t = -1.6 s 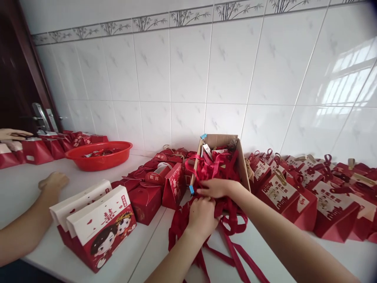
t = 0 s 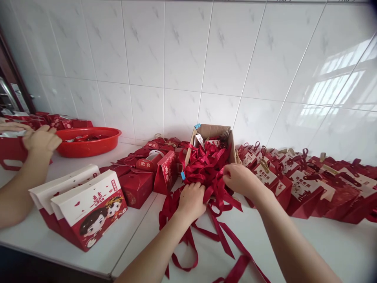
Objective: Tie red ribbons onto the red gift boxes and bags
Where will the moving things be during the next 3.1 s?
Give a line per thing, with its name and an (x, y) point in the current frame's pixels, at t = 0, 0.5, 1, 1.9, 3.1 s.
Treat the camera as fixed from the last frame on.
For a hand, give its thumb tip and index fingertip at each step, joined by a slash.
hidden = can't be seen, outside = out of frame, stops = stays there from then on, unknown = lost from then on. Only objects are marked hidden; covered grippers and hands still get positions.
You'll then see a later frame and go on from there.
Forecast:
cardboard box of red ribbons: (209, 160) (212, 158) (212, 159) (220, 164) (220, 164)
small gold ribbon: hidden (242, 160) (245, 163) (257, 175) (262, 190)
left hand: (206, 198)/(204, 196) (206, 197)/(204, 195) (206, 196)/(205, 194) (247, 160)/(247, 156) unknown
right hand: (229, 175)/(227, 179) (249, 162)/(243, 160) unknown

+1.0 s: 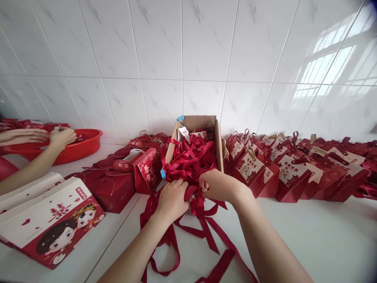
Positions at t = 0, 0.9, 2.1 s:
small gold ribbon: (222, 157) (220, 174) (224, 192)
left hand: (189, 194)/(188, 192) (206, 156)/(209, 151) unknown

